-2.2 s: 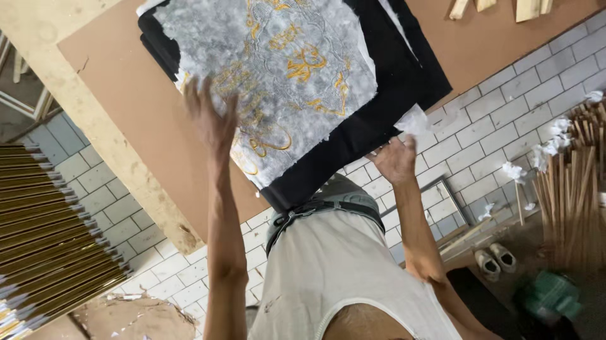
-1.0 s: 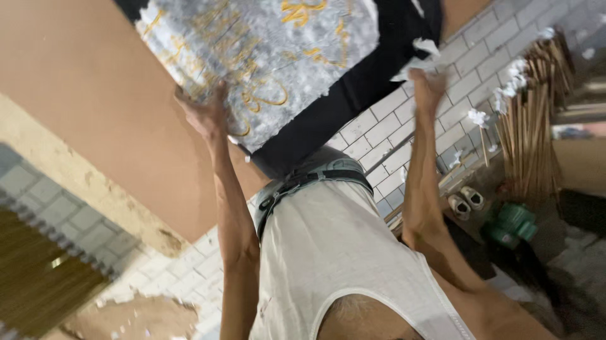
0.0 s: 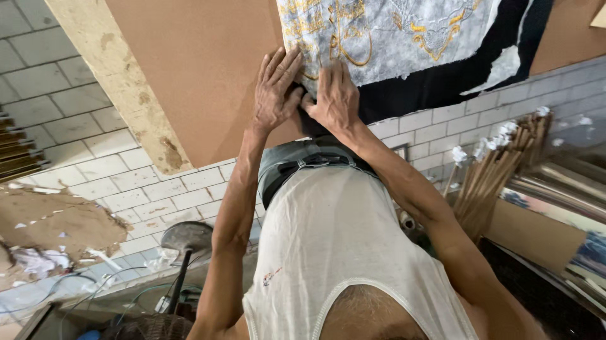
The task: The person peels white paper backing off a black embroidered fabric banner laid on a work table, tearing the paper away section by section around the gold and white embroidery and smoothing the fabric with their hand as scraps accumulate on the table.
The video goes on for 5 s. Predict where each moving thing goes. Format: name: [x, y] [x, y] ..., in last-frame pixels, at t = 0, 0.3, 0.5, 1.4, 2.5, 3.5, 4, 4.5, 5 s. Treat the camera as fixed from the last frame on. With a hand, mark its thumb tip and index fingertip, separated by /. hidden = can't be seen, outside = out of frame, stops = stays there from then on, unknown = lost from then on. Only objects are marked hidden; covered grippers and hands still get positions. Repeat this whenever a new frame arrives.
torn white backing paper scraps: hidden hidden hidden hidden [306, 70] [333, 63] [365, 38] [386, 39] [388, 34]
left hand: [300, 91]/[299, 54] [316, 98]/[305, 55] [312, 98]/[306, 55] [309, 92]/[309, 63] [309, 89]/[282, 53] [318, 86]/[308, 32] [318, 89]/[308, 35] [332, 77]/[328, 22] [352, 63]/[347, 8]
right hand: [307, 95]/[323, 60] [334, 82]/[338, 81] [344, 72]/[345, 73] [331, 99]/[326, 95] [315, 70]/[321, 73] [327, 74]/[335, 59] [352, 54]/[368, 27] [403, 27]/[406, 35] [380, 37]/[392, 34]

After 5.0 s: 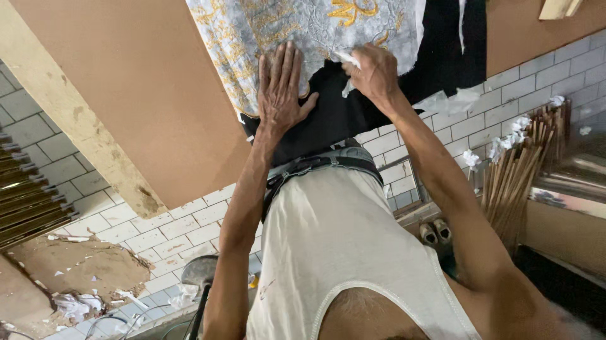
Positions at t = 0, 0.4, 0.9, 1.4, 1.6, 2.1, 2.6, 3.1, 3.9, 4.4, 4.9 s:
torn white backing paper scraps: [348, 61] [338, 52] [307, 76] [391, 38] [362, 78] [402, 70] [368, 88] [381, 78] [363, 83] [397, 58] [431, 42]
left hand: [316, 94]/[298, 48] [308, 76]/[297, 49] [313, 92]/[291, 48] [320, 90]/[297, 49] [334, 85]/[328, 42] [339, 88]/[336, 43] [341, 109]/[333, 42] [358, 95]/[362, 51] [354, 96]/[361, 54] [369, 94]/[373, 46] [372, 96]/[380, 56]
right hand: [342, 65]/[353, 61] [344, 54]/[343, 44] [305, 61]/[313, 62] [392, 28]/[383, 26] [349, 81]/[363, 73] [389, 70]/[399, 56] [367, 92]/[368, 86] [371, 84]/[386, 73] [363, 79]/[368, 73] [388, 68]/[402, 49] [413, 54]/[435, 27]

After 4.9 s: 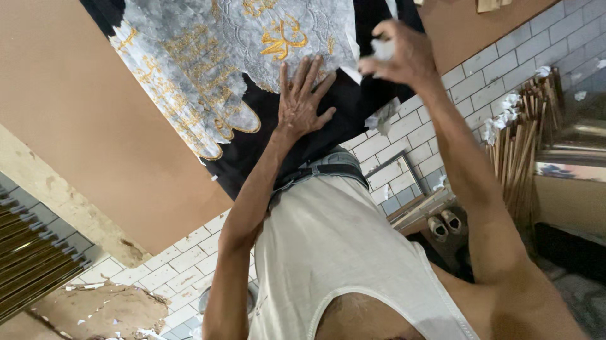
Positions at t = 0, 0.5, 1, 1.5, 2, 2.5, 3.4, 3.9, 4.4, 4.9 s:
torn white backing paper scraps: [382, 49] [350, 44] [392, 4] outside outside [339, 14] [418, 104] [340, 63] [329, 77] [330, 108]
left hand: [335, 111]/[334, 72] [335, 112]/[337, 71] [324, 93]/[319, 57] outside unknown
right hand: [366, 64]/[382, 34] [352, 46]/[358, 50] outside outside outside [329, 34]/outside [415, 108]/[415, 106] [324, 72]/[333, 56] [330, 79]/[334, 71] unknown

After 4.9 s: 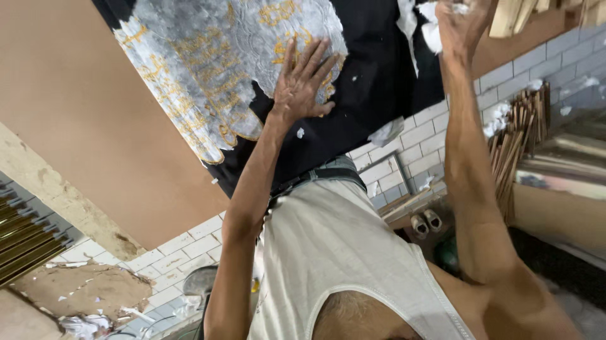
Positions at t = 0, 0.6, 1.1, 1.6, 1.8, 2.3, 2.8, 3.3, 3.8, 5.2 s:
torn white backing paper scraps: [337, 117] [337, 154] [326, 130] [346, 119] [300, 101] outside outside hidden hidden outside
left hand: [332, 105]/[338, 51] [353, 140]/[356, 131] [335, 119]/[334, 117] [359, 132]/[355, 102] [311, 84]/[303, 84] outside outside outside [224, 28]/outside outside

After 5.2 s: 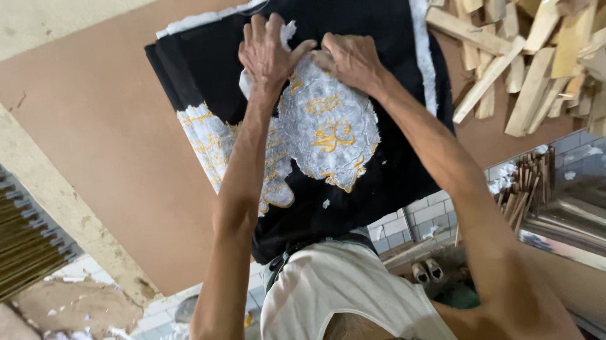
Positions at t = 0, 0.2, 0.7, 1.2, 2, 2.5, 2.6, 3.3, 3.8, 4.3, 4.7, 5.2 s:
black embroidered fabric banner: [303, 127] [303, 127] [303, 127] [303, 127] [303, 127] [303, 127] [303, 127] [319, 134] [322, 145] [292, 137] [294, 134] [289, 130]
torn white backing paper scraps: [275, 47] [275, 50] [304, 84] [373, 206] hidden hidden hidden hidden hidden hidden hidden hidden
left hand: [321, 35]/[282, 15] [321, 37]/[278, 14] [321, 70]/[307, 72] [377, 194]/[384, 179] [342, 209]/[352, 187] [340, 222]/[342, 202] [341, 221]/[342, 203] [350, 205]/[345, 197] [355, 195]/[350, 186] [338, 196]/[336, 189] [343, 196]/[341, 188] [347, 194]/[344, 187]
right hand: [312, 57]/[328, 49] [315, 64]/[338, 68] [405, 149]/[400, 154] [392, 185]/[377, 177] [428, 245]/[436, 246] [456, 195]/[470, 182] [424, 188]/[437, 172] [419, 167]/[426, 159] [428, 184]/[431, 170] [410, 180]/[424, 173] [411, 183]/[416, 180] [412, 183]/[418, 182]

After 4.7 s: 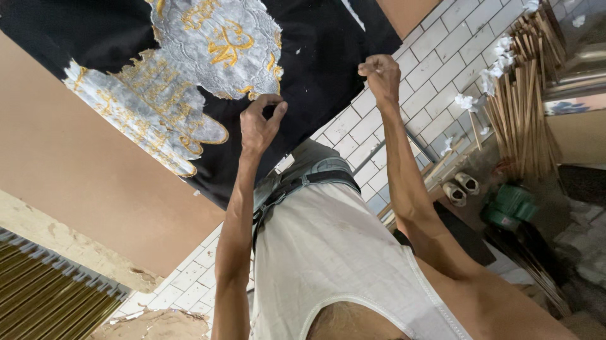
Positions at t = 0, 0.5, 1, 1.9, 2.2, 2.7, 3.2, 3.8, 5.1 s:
black embroidered fabric banner: [213, 68] [210, 69] [213, 66] [172, 99] [156, 112] stops
left hand: [283, 103]/[279, 98] [288, 101]/[283, 96] [304, 78]/[289, 71] unknown
right hand: [360, 68]/[364, 63] [362, 69]/[368, 65] [328, 92]/[332, 93] [291, 79]/[283, 58] [181, 55]/[159, 43] [84, 18]/[38, 1] [92, 1]/[100, 11] outside outside

